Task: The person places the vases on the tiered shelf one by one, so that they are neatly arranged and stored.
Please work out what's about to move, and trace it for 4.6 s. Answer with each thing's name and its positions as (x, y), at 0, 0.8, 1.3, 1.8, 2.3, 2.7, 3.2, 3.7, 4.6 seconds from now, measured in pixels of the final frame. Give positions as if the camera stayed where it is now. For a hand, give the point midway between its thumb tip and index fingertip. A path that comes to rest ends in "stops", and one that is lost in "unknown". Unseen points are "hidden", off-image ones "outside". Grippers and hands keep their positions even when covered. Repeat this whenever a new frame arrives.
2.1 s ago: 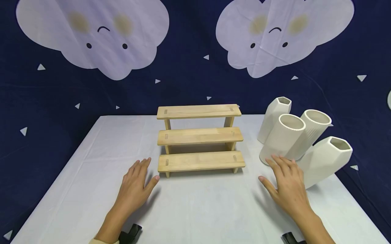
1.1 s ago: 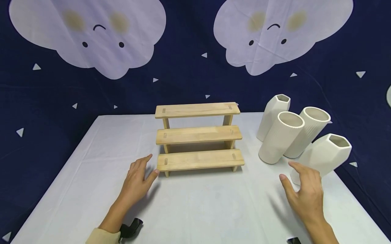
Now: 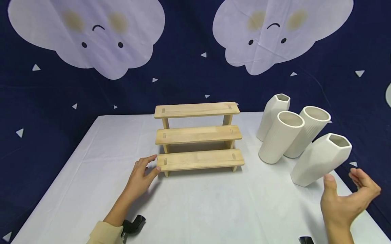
white faceted vase: (322, 159) (322, 159) (322, 159) (322, 159) (322, 159) (322, 159) (322, 160) (320, 160) (312, 156)
right hand: (344, 170) (333, 168) (327, 165) (316, 165) (312, 167) (312, 167) (311, 168) (310, 168) (299, 168)

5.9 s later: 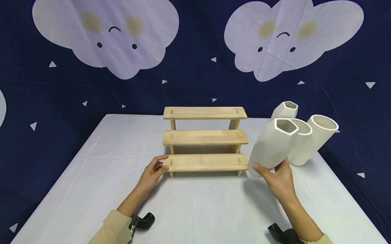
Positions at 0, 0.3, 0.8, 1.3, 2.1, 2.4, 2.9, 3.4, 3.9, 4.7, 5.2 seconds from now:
white faceted vase: (273, 146) (262, 141) (246, 132) (231, 125) (210, 114) (203, 112) (195, 108) (189, 108) (184, 108) stops
right hand: (263, 156) (252, 151) (238, 144) (224, 137) (205, 126) (199, 125) (192, 121) (187, 121) (183, 120) (181, 120) (185, 128)

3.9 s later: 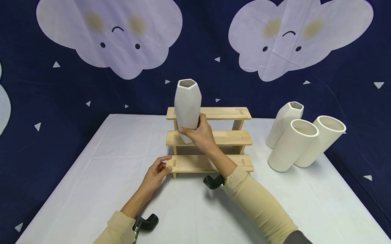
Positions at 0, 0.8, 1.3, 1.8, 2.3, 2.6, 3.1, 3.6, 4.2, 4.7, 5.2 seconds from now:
right hand: (187, 121) (185, 121) (188, 128) (189, 129) (187, 128) (186, 127) (186, 128) (187, 127) (202, 130) (214, 135) (228, 142)

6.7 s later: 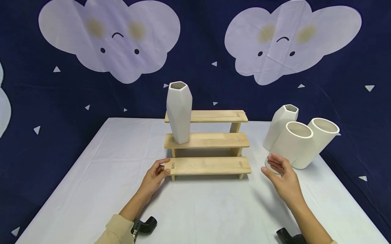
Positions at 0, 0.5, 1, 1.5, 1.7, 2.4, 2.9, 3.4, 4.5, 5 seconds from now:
right hand: (268, 161) (282, 164) (293, 166) (295, 164) (294, 162) (291, 158) (288, 157) (286, 155) stops

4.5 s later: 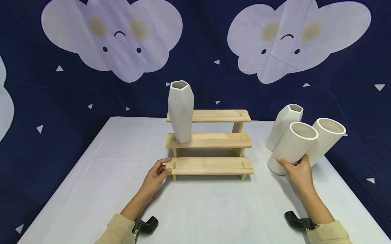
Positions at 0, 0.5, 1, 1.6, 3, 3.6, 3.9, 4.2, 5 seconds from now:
white cylindrical vase: (293, 148) (292, 150) (291, 150) (288, 148) (266, 131) (253, 125) (245, 123) (241, 121) (233, 117)
right hand: (289, 156) (288, 158) (286, 159) (282, 157) (258, 140) (247, 134) (240, 132) (236, 130) (230, 126)

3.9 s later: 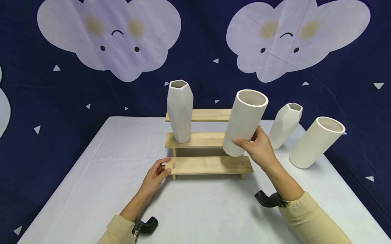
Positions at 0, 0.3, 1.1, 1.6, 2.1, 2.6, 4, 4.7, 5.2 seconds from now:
white cylindrical vase: (245, 122) (240, 120) (232, 116) (230, 114) stops
right hand: (240, 132) (236, 129) (230, 126) (227, 124) (226, 123) (226, 127) (235, 134) (247, 138) (257, 142)

